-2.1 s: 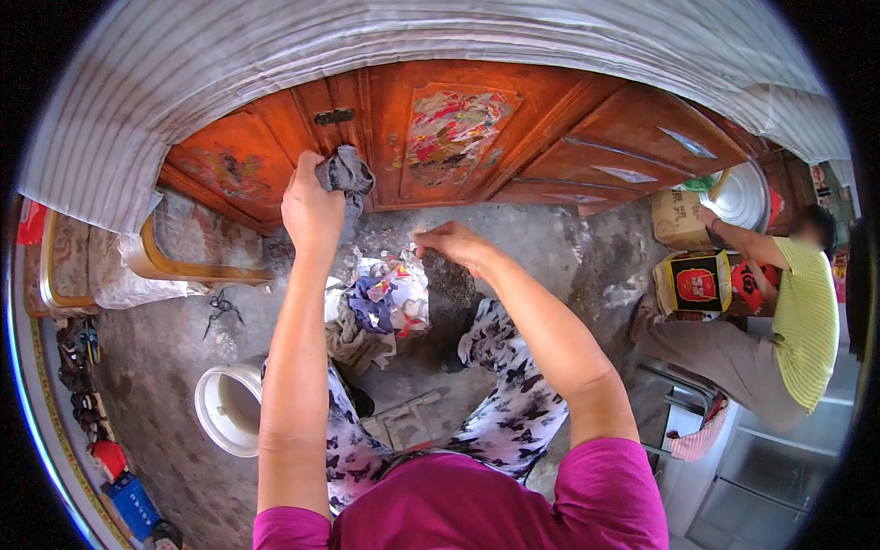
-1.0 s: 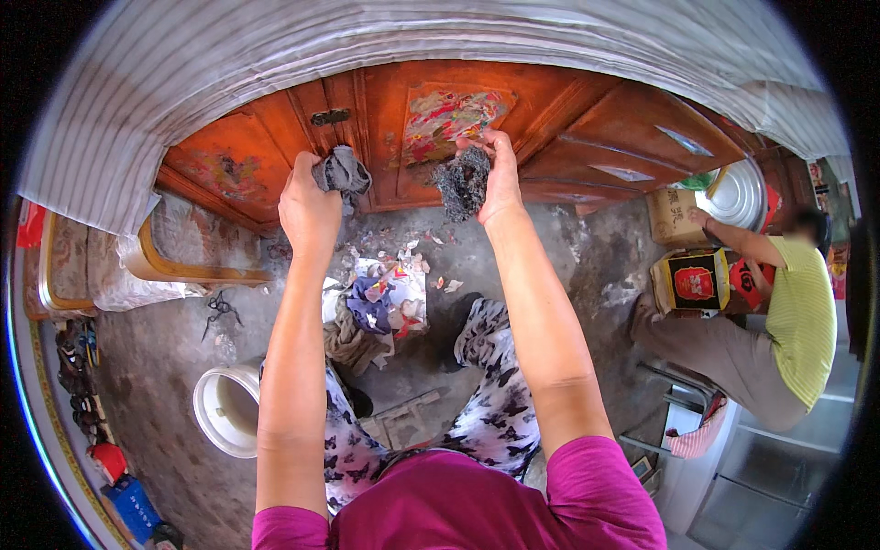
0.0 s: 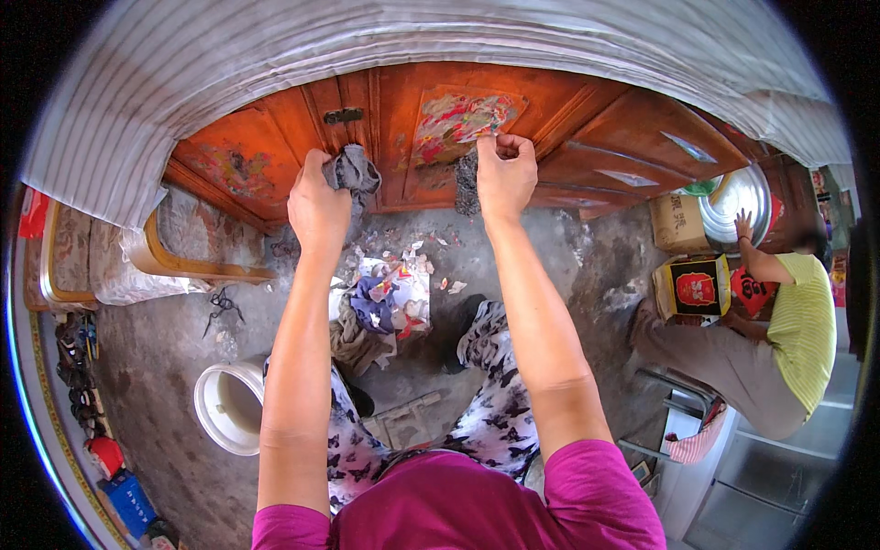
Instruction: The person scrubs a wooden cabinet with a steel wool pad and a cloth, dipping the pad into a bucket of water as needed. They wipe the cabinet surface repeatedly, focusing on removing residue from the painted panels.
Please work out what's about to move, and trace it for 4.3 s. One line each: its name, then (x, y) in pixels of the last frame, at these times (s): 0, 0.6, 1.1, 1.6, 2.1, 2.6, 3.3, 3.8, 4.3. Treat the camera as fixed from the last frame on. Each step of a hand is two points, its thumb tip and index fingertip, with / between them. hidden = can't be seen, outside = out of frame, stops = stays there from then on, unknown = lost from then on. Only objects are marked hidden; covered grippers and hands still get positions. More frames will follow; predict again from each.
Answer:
steel wool pad: (467, 183) (454, 221) (467, 180) (473, 185) (463, 185) (456, 217) (490, 129) (502, 113) (498, 114)
right hand: (486, 136)/(498, 144) (457, 168)/(454, 178) (482, 142)/(477, 148) (486, 139)/(479, 147) (470, 148)/(470, 156) (454, 170)/(455, 174) (504, 122)/(537, 122) (474, 109)/(512, 100) (469, 127)/(492, 116)

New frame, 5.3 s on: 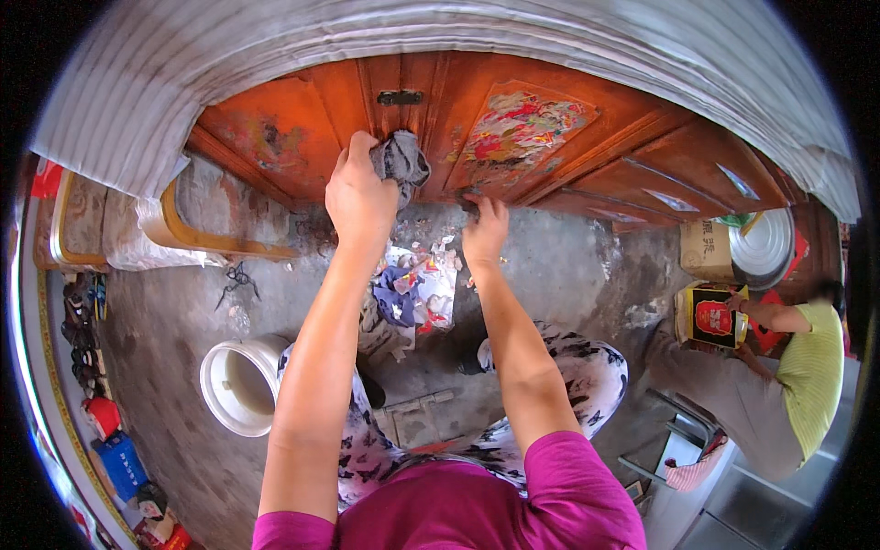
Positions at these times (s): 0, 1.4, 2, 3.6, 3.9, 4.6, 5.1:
steel wool pad: (469, 201) (482, 172) (477, 204) (504, 189) (545, 174) (535, 176) (537, 183)
right hand: (479, 212)/(476, 193) (486, 189)/(484, 172) (486, 209)/(497, 194) (505, 182)/(513, 186) (539, 169)/(554, 171) (543, 172)/(546, 172) (538, 177)/(548, 173)

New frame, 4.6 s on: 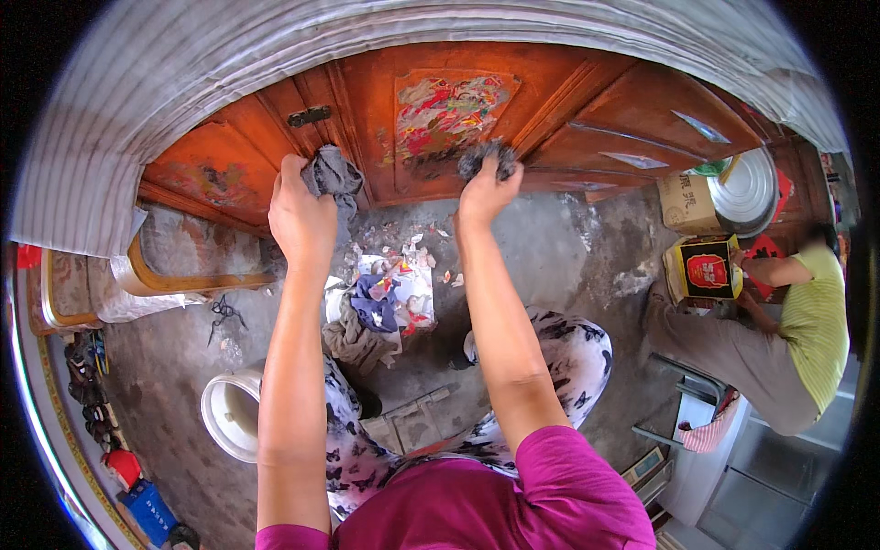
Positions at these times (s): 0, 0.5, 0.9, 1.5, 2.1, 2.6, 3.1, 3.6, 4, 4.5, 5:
steel wool pad: (487, 161) (491, 168) (484, 174) (501, 149) (489, 131) (498, 159) (477, 183) (531, 166) (589, 103) (635, 78) (624, 89)
right hand: (493, 155)/(498, 154) (491, 161)/(501, 155) (487, 166)/(501, 167) (494, 143)/(516, 143) (486, 135)/(505, 130) (490, 161)/(505, 156) (481, 176)/(495, 172) (536, 156)/(548, 155) (577, 95)/(596, 99) (626, 75)/(648, 70) (619, 82)/(635, 81)

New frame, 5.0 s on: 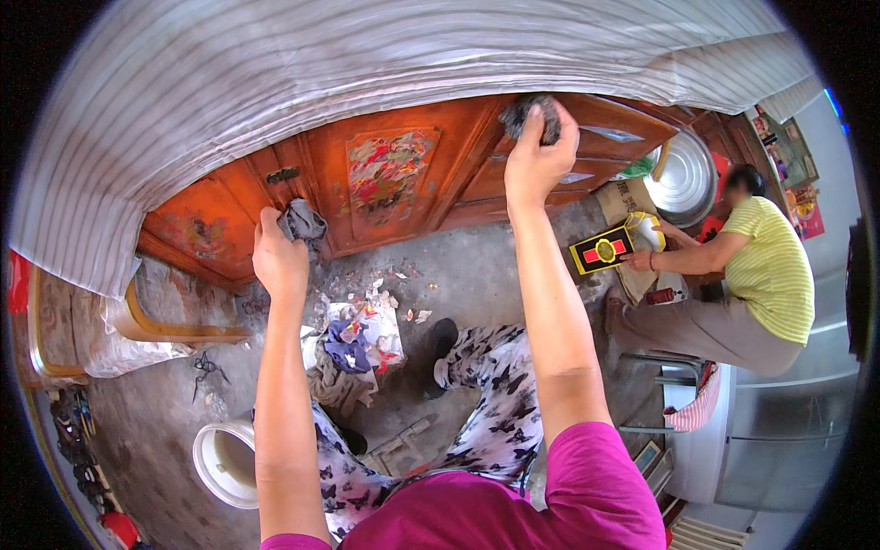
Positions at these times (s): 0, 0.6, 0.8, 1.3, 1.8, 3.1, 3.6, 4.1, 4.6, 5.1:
gray cloth rag: (304, 224) (304, 223) (307, 222) (284, 206) (186, 170) (193, 165) stops
steel wool pad: (531, 118) (511, 130) (401, 128) (471, 118) (521, 105) (515, 84) (474, 83) (470, 82) (515, 90) (476, 82)
white striped cover sheet: (364, 55) (364, 55) (364, 55) (370, 42) outside outside outside outside outside outside
left hand: (287, 242)/(275, 216) (289, 242)/(277, 216) (290, 239)/(277, 214) (248, 219)/(238, 110) (150, 171)/(156, 62) (152, 150)/(166, 62) stops
right hand: (525, 114)/(539, 109) (507, 120)/(518, 117) (396, 118)/(419, 108) (453, 108)/(471, 99) (502, 113)/(506, 91) (513, 99)/(507, 76) (486, 95)/(468, 76) (475, 96)/(465, 78) (513, 99)/(518, 80) (475, 97)/(467, 76)

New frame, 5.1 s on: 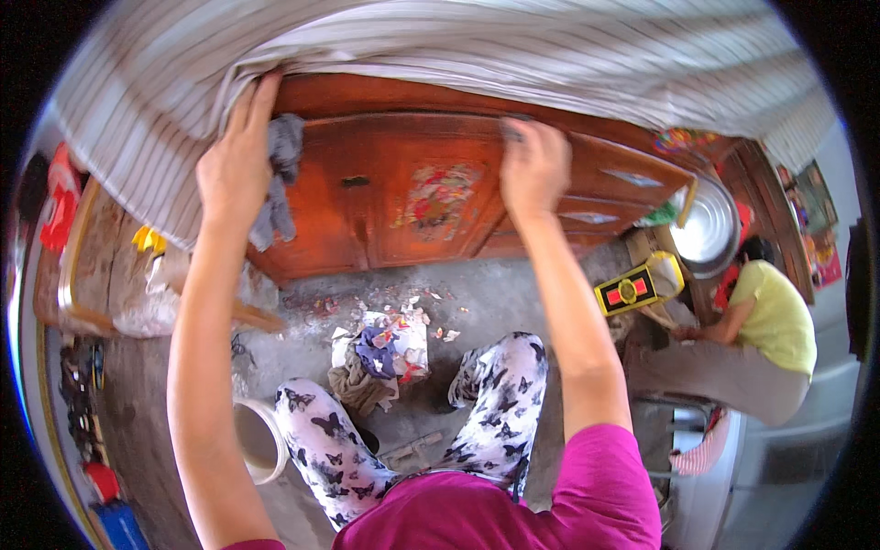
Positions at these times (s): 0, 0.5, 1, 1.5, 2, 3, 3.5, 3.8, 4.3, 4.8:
gray cloth rag: (280, 165) (285, 153) (292, 154) (288, 158) (285, 160) (262, 160) (257, 165) (273, 184) (356, 188) (493, 195)
steel wool pad: (512, 129) (339, 110) (467, 124) (519, 128) (420, 119) (451, 180) (453, 240) (460, 241) (459, 241) (446, 246)
white striped cover sheet: (454, 39) (452, 25) (443, 28) (447, 30) (452, 31) (417, 24) (419, 59) (424, 72) (442, 70) (442, 82)
left hand: (242, 141)/(267, 74) (255, 134)/(277, 67) (262, 132)/(281, 69) (256, 136)/(276, 73) (251, 136)/(273, 71) (230, 159)/(220, 108) (281, 147)/(233, 155) (297, 164)/(247, 157) (419, 156)/(438, 135) (501, 157)/(524, 126)
right hand: (511, 141)/(505, 124) (354, 131)/(342, 118) (474, 136)/(464, 117) (516, 143)/(507, 119) (437, 132)/(422, 115) (445, 185)/(450, 169) (444, 239)/(454, 226) (446, 240)/(455, 225) (450, 242)/(457, 229) (429, 252)/(435, 238)

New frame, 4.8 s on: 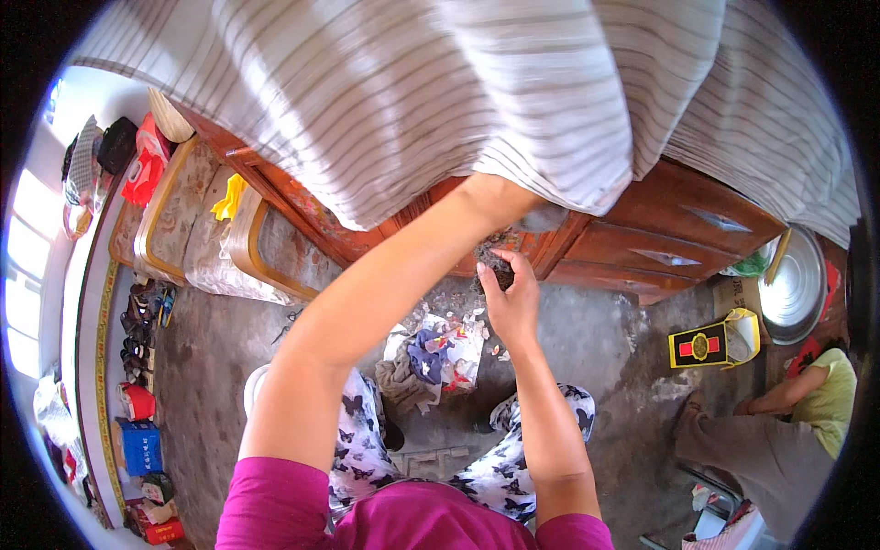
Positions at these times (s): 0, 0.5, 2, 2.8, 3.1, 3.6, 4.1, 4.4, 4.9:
gray cloth rag: (542, 219) (386, 199) (374, 273) (217, 182) (255, 215) (263, 213) (284, 227) (293, 238) (354, 271)
steel wool pad: (496, 265) (505, 270) (516, 225) (461, 265) stops
white striped cover sheet: (488, 89) (480, 98) (434, 119) (444, 40) (443, 53) (452, 64) (460, 85) (457, 92) (438, 85)
left hand: (555, 175)/(582, 141) (371, 162)/(382, 131) (365, 232)/(356, 223) (183, 137)/(183, 127) (246, 168)/(244, 167) (243, 175)/(249, 172) (264, 188)/(272, 188) (271, 199)/(276, 194) (321, 230)/(333, 231)
right hand: (476, 269)/(488, 256) (496, 266)/(508, 258) (506, 224)/(518, 208) (453, 268)/(459, 254) (446, 271)/(449, 256) (453, 267)/(456, 252) (451, 270)/(456, 255) (454, 269)/(458, 253) (461, 270)/(461, 252)

